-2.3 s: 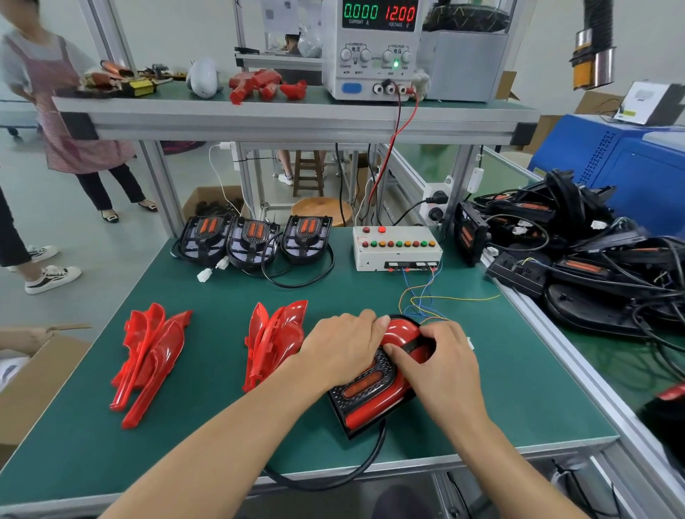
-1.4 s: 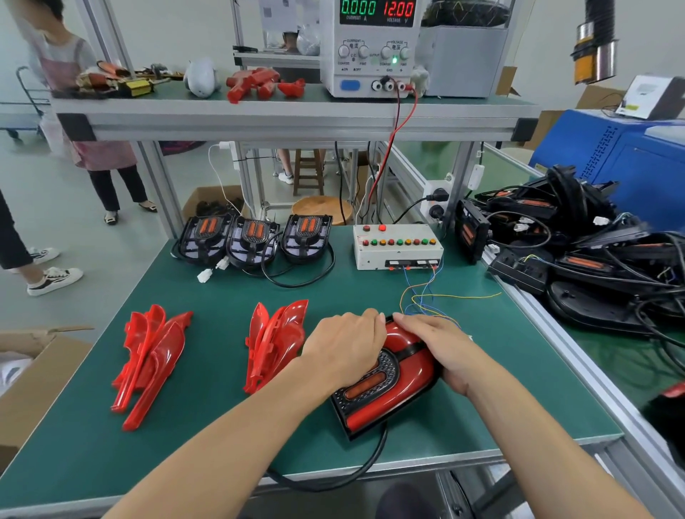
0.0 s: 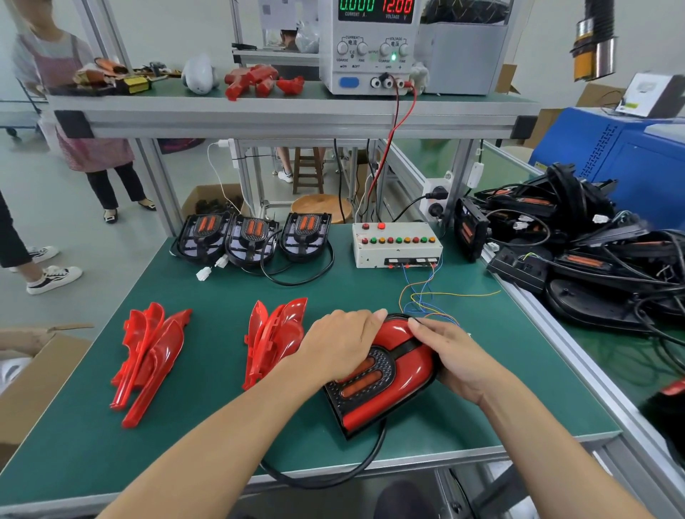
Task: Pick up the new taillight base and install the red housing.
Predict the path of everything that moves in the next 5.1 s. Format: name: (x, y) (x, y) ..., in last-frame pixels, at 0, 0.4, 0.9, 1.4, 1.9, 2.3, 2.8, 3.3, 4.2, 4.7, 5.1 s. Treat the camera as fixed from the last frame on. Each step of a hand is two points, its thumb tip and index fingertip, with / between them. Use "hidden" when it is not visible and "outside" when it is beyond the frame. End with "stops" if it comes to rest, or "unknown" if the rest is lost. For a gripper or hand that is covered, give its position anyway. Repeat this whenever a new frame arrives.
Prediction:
red and black taillight with cable: (379, 375) (379, 374) (378, 375) (390, 367) (386, 367) (385, 365) (385, 365) (398, 355) (443, 382) (424, 381) (368, 340)
left hand: (385, 311)/(366, 341) (396, 324)/(365, 343) (401, 329)/(368, 341) (398, 318)/(381, 334) (399, 319)/(386, 318) (396, 321)/(385, 317) (400, 321)/(388, 316) (366, 356)/(365, 352) (393, 381)/(400, 388) (396, 361)/(391, 367) (335, 328)/(336, 363)
right hand: (404, 323)/(387, 327) (403, 322)/(388, 326) (403, 320)/(387, 334) (390, 300)/(385, 312) (380, 305)/(376, 308) (376, 302)/(374, 308) (377, 299)/(376, 305) (396, 302)/(400, 304) (447, 320)/(445, 326) (430, 320)/(428, 329) (421, 368)/(432, 371)

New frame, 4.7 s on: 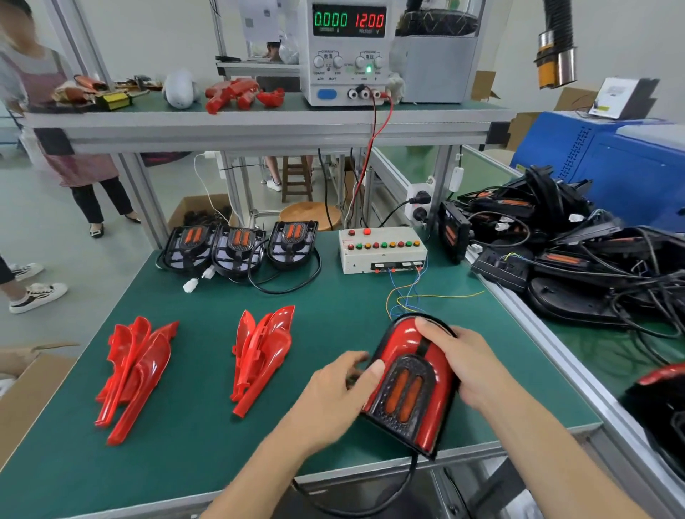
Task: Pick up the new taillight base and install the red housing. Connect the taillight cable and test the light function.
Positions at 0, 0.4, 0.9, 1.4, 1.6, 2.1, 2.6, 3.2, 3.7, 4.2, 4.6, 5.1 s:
red and black taillight with cable: (410, 383) (354, 345) (356, 352) (359, 351) (359, 351) (359, 351) (359, 351) (359, 351) (359, 351) (359, 351) (359, 351) (363, 356)
white test connector with colored wires: (452, 340) (452, 340) (452, 340) (452, 338) (452, 337) (455, 333) (453, 333) (450, 336) (450, 332) (446, 329) (417, 351) (411, 337)
left hand: (381, 364)/(377, 370) (321, 335)/(322, 369) (329, 332)/(321, 365) (445, 331)/(443, 343) (449, 336)/(443, 341) (446, 322)/(451, 333) (446, 321)/(452, 334) (449, 329)/(451, 333) (450, 329)/(459, 333) (442, 324)/(453, 330) (418, 308)/(409, 311) (336, 263)/(345, 266)
right hand: (413, 323)/(413, 332) (407, 370)/(419, 373) (452, 362)/(453, 370) (474, 350)/(467, 363) (471, 349)/(464, 363) (470, 349)/(463, 362) (465, 349)/(461, 366) (458, 346)/(452, 364) (455, 337)/(447, 365) (449, 335)/(442, 358) (423, 356)/(420, 358) (403, 356)/(412, 388)

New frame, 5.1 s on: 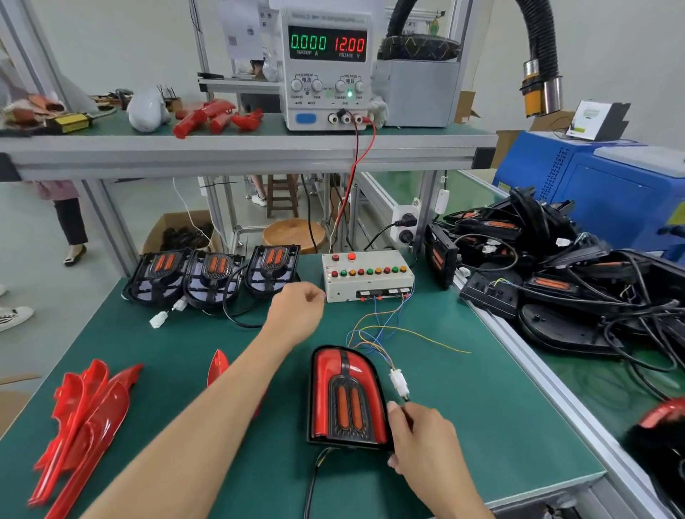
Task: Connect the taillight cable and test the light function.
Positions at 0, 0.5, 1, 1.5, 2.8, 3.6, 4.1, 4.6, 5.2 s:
red and black taillight with cable: (348, 399) (328, 395) (347, 369) (347, 370) (349, 366) (350, 359) (350, 357) (350, 356) (332, 375)
left hand: (318, 296)/(328, 299) (319, 296)/(336, 270) (320, 299)/(338, 272) (320, 298)/(337, 273) (330, 293)/(351, 269) (368, 286)/(393, 263) (369, 283)/(394, 265) (370, 285)/(394, 265) (357, 277)/(369, 264)
right hand: (392, 402)/(402, 441) (364, 397)/(357, 428) (377, 391)/(364, 394) (377, 392)/(363, 393) (380, 393)/(367, 399) (379, 393)/(364, 396) (384, 393)/(370, 398) (385, 395)/(370, 398) (368, 391)/(352, 409)

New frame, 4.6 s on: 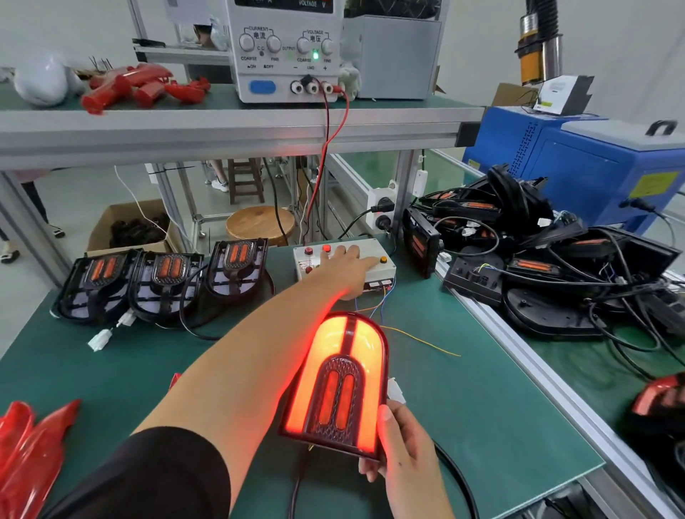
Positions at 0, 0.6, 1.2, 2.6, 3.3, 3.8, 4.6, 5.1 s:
red and black taillight with cable: (338, 386) (319, 422) (332, 471) (332, 471) (332, 471) (332, 471) (332, 471) (325, 457)
white test connector with colored wires: (394, 390) (394, 390) (393, 391) (388, 345) (394, 346) (388, 364) (410, 388) (410, 388)
left hand: (349, 280)/(374, 256) (335, 276)/(348, 260) (360, 359)/(367, 365) (386, 339)/(410, 357) (392, 343)/(415, 364) (384, 360)/(400, 378) (239, 365)/(296, 408) (295, 386)/(291, 401)
right hand: (377, 412)/(360, 417) (357, 410)/(341, 434) (400, 396)/(404, 402) (392, 351)/(400, 385) (395, 355)/(426, 398) (401, 377)/(423, 414) (324, 440)/(303, 452) (311, 490)/(293, 500)

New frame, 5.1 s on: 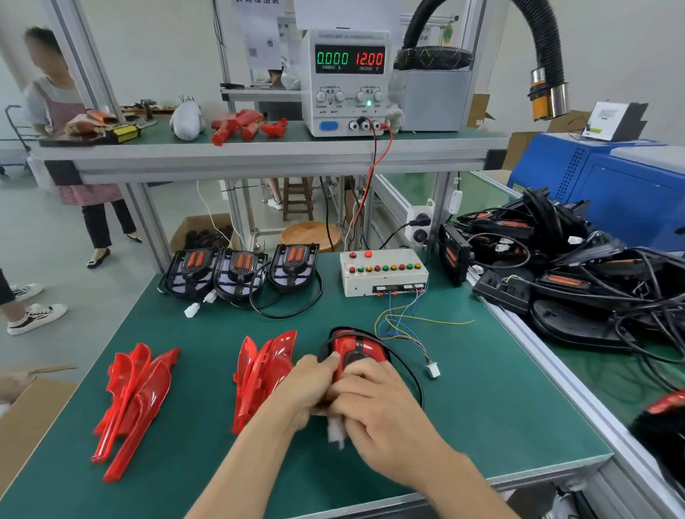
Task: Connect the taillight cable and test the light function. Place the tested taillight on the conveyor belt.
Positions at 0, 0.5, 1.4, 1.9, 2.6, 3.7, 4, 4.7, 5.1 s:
red and black taillight with cable: (359, 369) (374, 360) (471, 386) (635, 400) outside outside outside outside hidden
left hand: (337, 351)/(333, 366) (329, 338)/(346, 347) (425, 354)/(440, 370) (613, 355)/(592, 362) outside outside outside (415, 343)/(437, 365) (326, 341)/(337, 352)
right hand: (346, 411)/(333, 418) (410, 380)/(421, 358) (486, 407)/(471, 379) (654, 436)/(611, 401) outside outside outside (430, 374)/(424, 376) (333, 348)/(330, 360)

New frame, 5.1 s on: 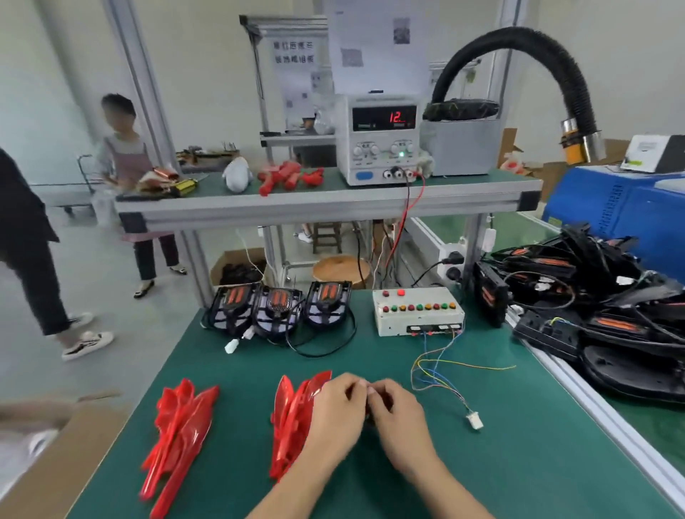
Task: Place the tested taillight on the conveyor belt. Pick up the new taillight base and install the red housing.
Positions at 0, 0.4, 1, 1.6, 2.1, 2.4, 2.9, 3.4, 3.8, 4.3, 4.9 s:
black taillight base with cable: (326, 304) (326, 304) (324, 302) (327, 303) (348, 287) (363, 280) (416, 415) (413, 473) (398, 471) (393, 479) (393, 479)
curved red housing piece: (306, 412) (306, 412) (306, 412) (306, 412) (306, 412) (306, 412) (306, 412) (306, 412) (309, 422) (314, 416) (365, 385)
left hand: (360, 384)/(371, 397) (293, 334)/(283, 330) (300, 342)/(288, 330) (304, 347)/(298, 344) (297, 341)/(299, 347) (300, 311)/(302, 321) (347, 404)/(349, 416) (349, 416)/(353, 427) (320, 433)/(302, 426) (318, 417)/(299, 417) (368, 381)/(352, 404)
right hand: (367, 391)/(365, 404) (364, 399)/(359, 407) (339, 306)/(355, 310) (340, 312)/(348, 323) (363, 310)/(362, 319) (381, 308)/(378, 322) (402, 468)/(398, 488) (367, 495)/(362, 505) (353, 488)/(347, 512) (351, 498)/(349, 512) (368, 423)/(397, 427)

